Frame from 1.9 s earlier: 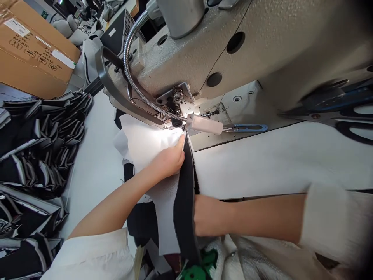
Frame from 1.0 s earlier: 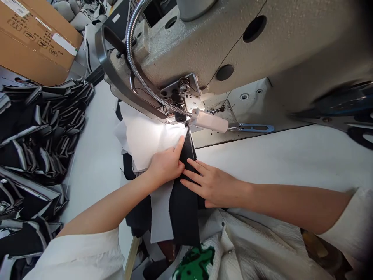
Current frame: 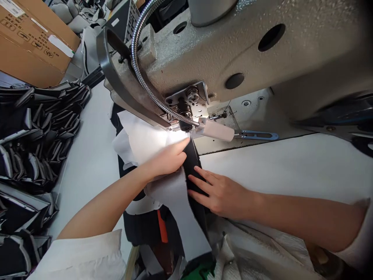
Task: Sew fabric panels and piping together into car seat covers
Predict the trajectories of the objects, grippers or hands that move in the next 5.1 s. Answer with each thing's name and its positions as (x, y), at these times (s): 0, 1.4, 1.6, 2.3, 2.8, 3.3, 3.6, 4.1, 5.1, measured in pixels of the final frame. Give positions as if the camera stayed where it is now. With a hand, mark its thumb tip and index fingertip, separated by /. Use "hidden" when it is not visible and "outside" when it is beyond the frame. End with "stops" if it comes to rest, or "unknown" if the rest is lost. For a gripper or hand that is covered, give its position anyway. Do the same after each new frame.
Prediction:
black and grey seat cover with orange stripe: (160, 177) (157, 174) (155, 179) (156, 172) (155, 169) (155, 166) (156, 166) (156, 166) (155, 159)
left hand: (180, 151)/(192, 138) (178, 161)/(184, 141) (184, 156)/(185, 142) (179, 166)/(183, 147) (173, 164)/(182, 145) (181, 147)/(188, 139) (184, 142)/(188, 144) (175, 149)/(174, 149) (181, 144)/(186, 142)
right hand: (202, 197)/(190, 191) (176, 254)/(174, 251) (180, 208)/(171, 206) (189, 197)/(178, 181) (188, 185)/(180, 178) (192, 171)/(183, 165) (193, 162)/(183, 157) (187, 170)/(178, 167) (196, 172)/(192, 172)

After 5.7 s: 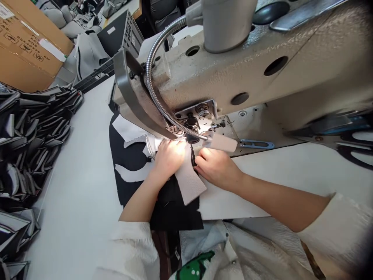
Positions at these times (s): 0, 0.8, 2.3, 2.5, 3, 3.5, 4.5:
black and grey seat cover with orange stripe: (153, 162) (155, 167) (152, 159) (153, 158) (153, 158) (150, 150) (144, 140)
left hand: (179, 147)/(182, 150) (182, 160)/(184, 156) (190, 157)/(192, 149) (183, 155)/(186, 153) (183, 164)/(192, 157) (187, 152)/(194, 149) (186, 159)/(189, 154)
right hand: (197, 165)/(200, 166) (189, 191)/(187, 179) (187, 196)/(176, 193) (185, 200)/(174, 196) (183, 197)/(173, 188) (186, 190)/(176, 185) (168, 200)/(162, 184)

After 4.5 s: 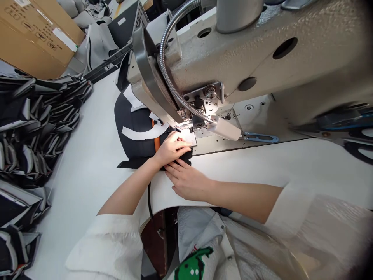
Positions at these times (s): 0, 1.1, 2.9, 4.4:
black and grey seat cover with orange stripe: (150, 128) (142, 111) (97, 186) (107, 197)
left hand: (189, 148)/(193, 145) (184, 130)/(186, 131) (28, 182)/(45, 173) (147, 166)/(155, 149)
right hand: (171, 186)/(166, 172) (173, 179)/(167, 171) (174, 188)/(169, 190) (176, 160)/(166, 148)

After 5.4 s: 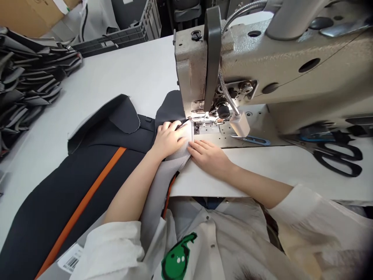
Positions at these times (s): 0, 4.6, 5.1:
black and grey seat cover with orange stripe: (111, 179) (161, 152) (173, 159)
left hand: (185, 137)/(187, 125) (178, 152)/(180, 143) unknown

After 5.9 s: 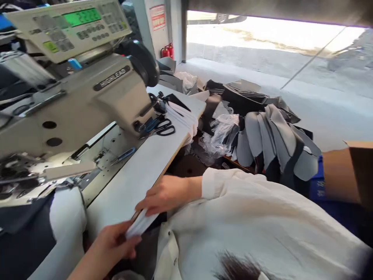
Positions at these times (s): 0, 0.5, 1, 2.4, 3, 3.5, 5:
black and grey seat cover with orange stripe: (41, 233) outside outside outside outside outside outside
white fabric strip with purple lines: (143, 220) (133, 208) (111, 201) (109, 200) (109, 202) (111, 202) (124, 199)
left hand: (140, 229)/(140, 232) (81, 203)/(88, 189) (90, 215)/(82, 199) (56, 215)/(64, 202) (89, 206)/(87, 196) (86, 205)/(87, 195) (57, 262)/(78, 216)
right hand: (148, 218)/(144, 214) (180, 230)/(179, 242) (100, 201)/(100, 197) (95, 205)/(79, 182) (91, 183)/(79, 183) (86, 185)/(75, 185) (93, 196)/(76, 198)

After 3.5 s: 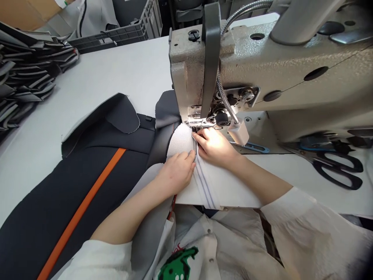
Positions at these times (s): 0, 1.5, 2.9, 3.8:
black and grey seat cover with orange stripe: (111, 183) (139, 211) (130, 167) (130, 167)
white fabric strip with purple lines: (203, 177) (211, 186) (208, 179) (213, 178)
left hand: (194, 164)/(194, 153) (172, 197)/(190, 171) (192, 150)/(194, 143) (195, 140)/(190, 143)
right hand: (200, 144)/(193, 135) (197, 157)/(187, 146) (201, 142)/(198, 141) (201, 142)/(194, 139)

